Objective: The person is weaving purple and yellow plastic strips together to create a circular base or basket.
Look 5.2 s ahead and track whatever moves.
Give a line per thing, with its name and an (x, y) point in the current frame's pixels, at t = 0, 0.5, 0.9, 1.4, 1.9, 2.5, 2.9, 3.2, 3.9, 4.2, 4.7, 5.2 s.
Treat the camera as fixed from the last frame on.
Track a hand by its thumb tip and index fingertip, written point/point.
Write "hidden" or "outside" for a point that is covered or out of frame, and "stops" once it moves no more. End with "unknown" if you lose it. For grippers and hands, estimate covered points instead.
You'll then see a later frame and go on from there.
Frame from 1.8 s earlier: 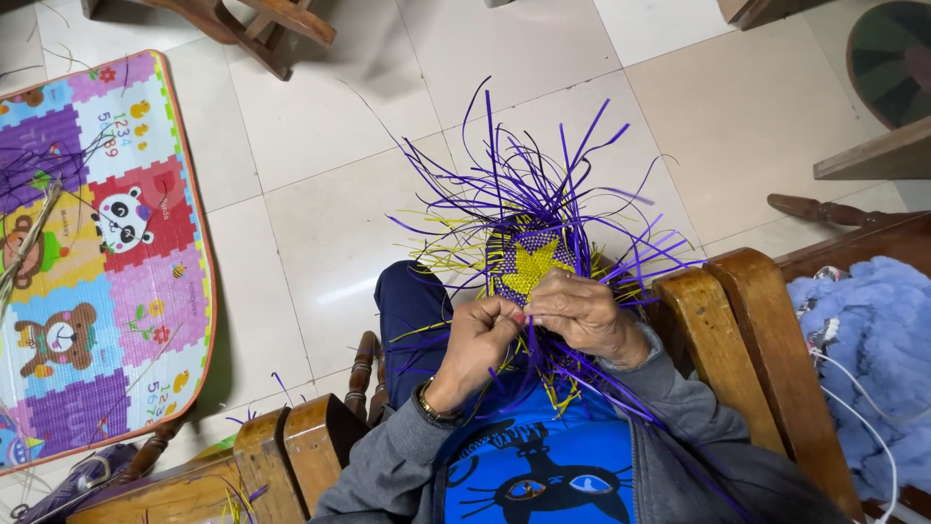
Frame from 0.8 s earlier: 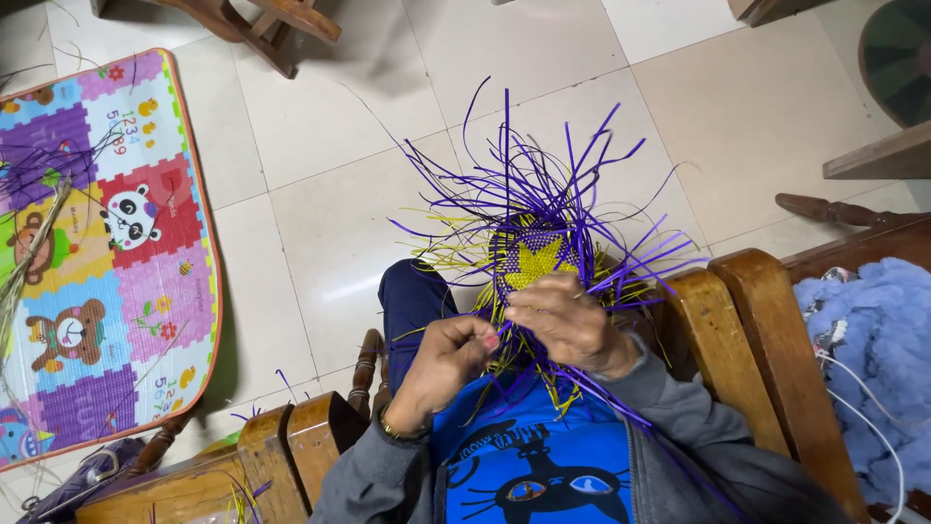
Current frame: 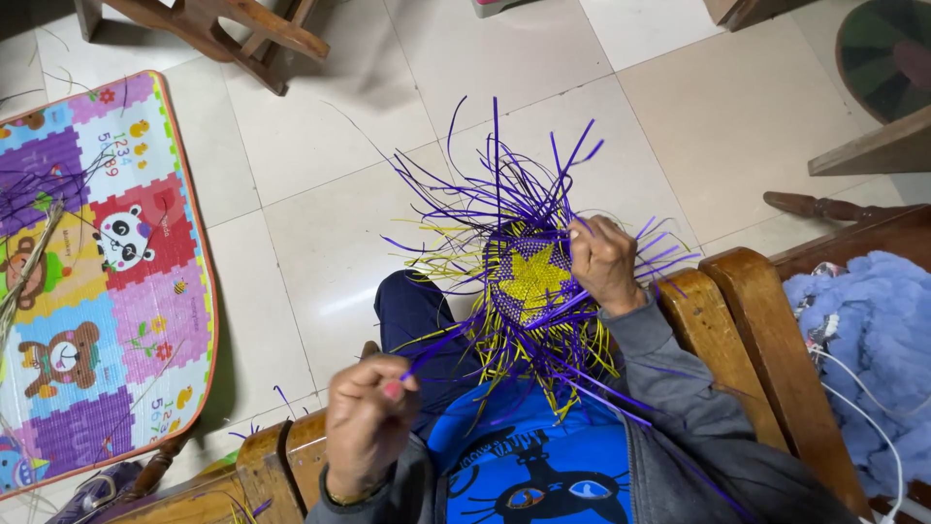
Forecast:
left hand: (397, 385)/(411, 383) (407, 252)/(422, 264) (441, 240)/(455, 256) (371, 254)/(382, 256) (433, 266)/(446, 263) (525, 292)/(525, 304) (525, 326)/(536, 308) (508, 343)/(506, 338) (466, 356)/(476, 357) (367, 343)/(378, 340) (463, 314)/(465, 310) (496, 298)/(499, 298)
right hand: (584, 228)/(570, 225) (535, 264)/(529, 268) (518, 286)/(515, 296) (573, 288)/(565, 287) (590, 262)/(600, 248) (518, 287)/(519, 292) (526, 300)/(520, 300) (523, 342)/(515, 343) (569, 268)/(554, 268) (540, 260)/(524, 259) (506, 326)/(504, 328) (520, 335)/(517, 338)

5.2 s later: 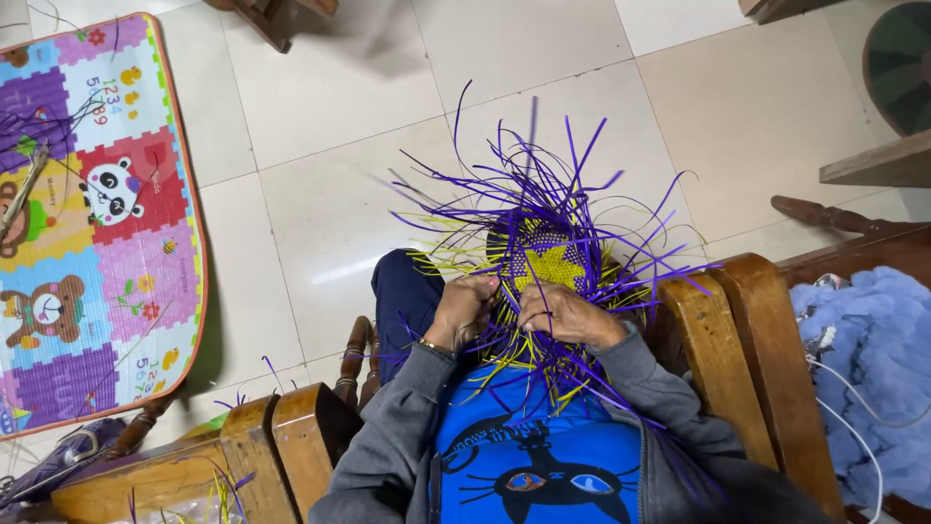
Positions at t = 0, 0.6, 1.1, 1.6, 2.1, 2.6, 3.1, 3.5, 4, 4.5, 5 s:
left hand: (496, 283)/(499, 282) (507, 282)/(507, 278) (505, 283)/(507, 278) (507, 284)/(510, 286) (506, 283)/(508, 287) (494, 244)/(494, 249) (516, 297)/(519, 299) (510, 314)/(514, 313) (499, 308)/(500, 307) (441, 250)/(447, 253) (501, 277)/(506, 273)
right hand: (519, 323)/(516, 326) (525, 269)/(525, 269) (522, 287)/(517, 287) (530, 274)/(527, 271) (532, 283)/(530, 282) (510, 286)/(513, 260) (513, 278)/(522, 265) (542, 262)/(539, 260) (616, 231)/(604, 231) (529, 299)/(530, 260) (510, 283)/(519, 290)

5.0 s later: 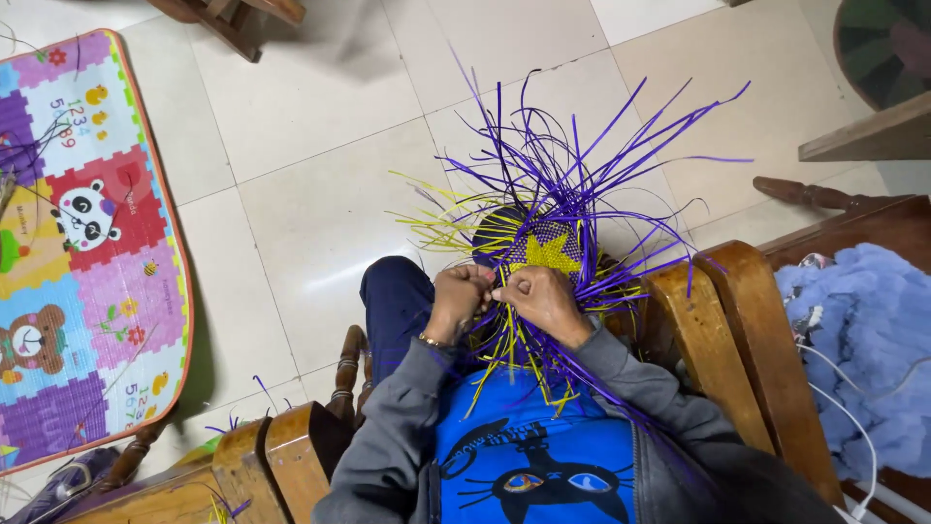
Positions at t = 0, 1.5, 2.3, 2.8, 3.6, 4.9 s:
left hand: (490, 280)/(494, 276) (499, 263)/(503, 273) (502, 261)/(501, 267) (501, 264)/(502, 277) (495, 268)/(498, 260) (493, 277)/(495, 278)
right hand: (499, 287)/(509, 293) (513, 287)/(511, 297) (504, 280)/(500, 285) (541, 260)/(543, 268) (519, 274)/(513, 270) (501, 278)/(506, 280)

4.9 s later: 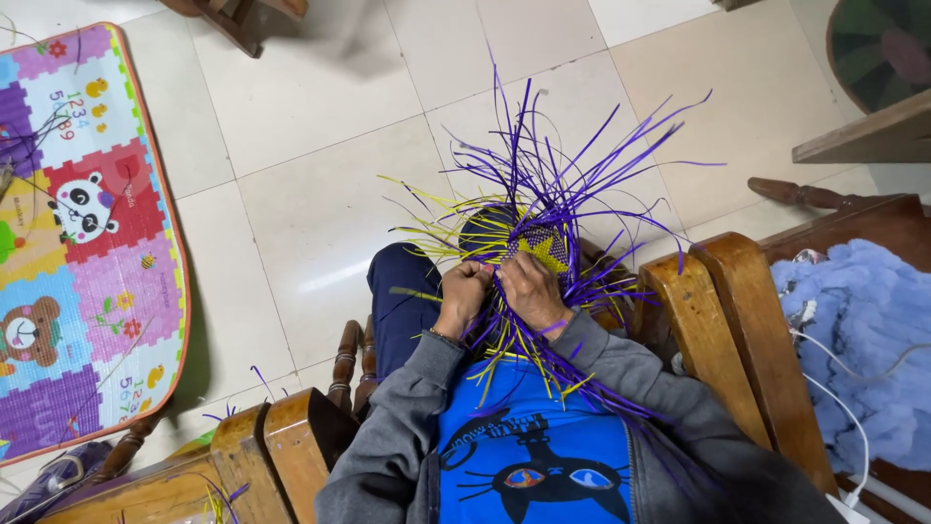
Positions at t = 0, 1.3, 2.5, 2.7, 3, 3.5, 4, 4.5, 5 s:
left hand: (490, 270)/(493, 271) (493, 272)/(497, 269) (493, 272)/(497, 273) (491, 276)/(496, 276) (495, 276)/(498, 277) (495, 281)/(497, 288) (503, 276)/(501, 280) (512, 269)/(508, 273) (507, 283)/(518, 264)
right hand: (499, 268)/(504, 270) (505, 284)/(498, 284) (502, 259)/(505, 271) (495, 271)/(492, 281) (499, 268)/(491, 270) (514, 311)/(510, 325) (514, 271)/(498, 263) (514, 271)/(502, 265) (515, 278)/(509, 271)

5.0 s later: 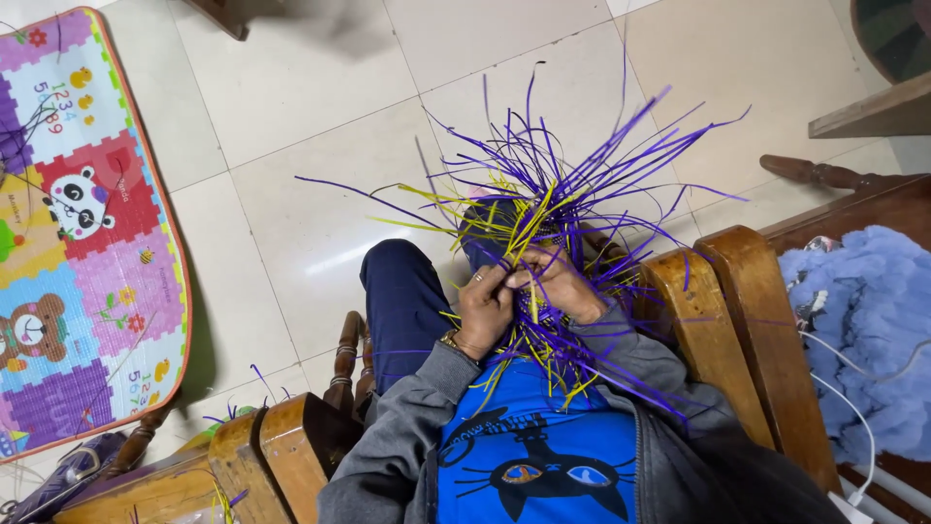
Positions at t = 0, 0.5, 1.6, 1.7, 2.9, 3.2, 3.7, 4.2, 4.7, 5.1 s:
left hand: (504, 281)/(515, 262) (502, 277)/(492, 262) (493, 273)/(497, 257) (490, 275)/(497, 261) (459, 276)/(463, 276) (347, 300)/(351, 297) (465, 296)/(466, 293) (485, 266)/(481, 277) (488, 268)/(491, 267) (485, 281)/(487, 274)
right hand: (511, 278)/(505, 270) (569, 224)/(561, 190) (471, 304)/(464, 305) (459, 320)/(454, 319) (503, 292)/(495, 263) (501, 293)/(493, 265) (500, 292)/(492, 264) (502, 291)/(495, 264) (500, 292)/(494, 264) (484, 284)/(473, 271)

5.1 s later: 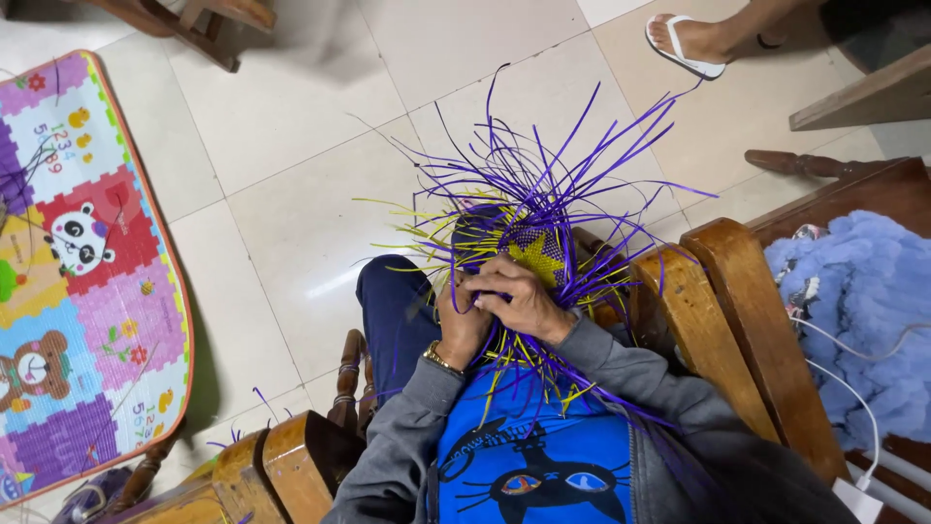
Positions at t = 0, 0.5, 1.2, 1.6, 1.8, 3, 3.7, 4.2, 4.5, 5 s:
right hand: (476, 293)/(464, 281) (493, 310)/(492, 317) (504, 297)/(496, 297) (502, 303)/(494, 293) (505, 308)/(500, 303) (509, 301)/(504, 305) (495, 277)/(483, 277) (491, 280)/(480, 277) (484, 287)/(475, 283) (501, 277)/(496, 258)

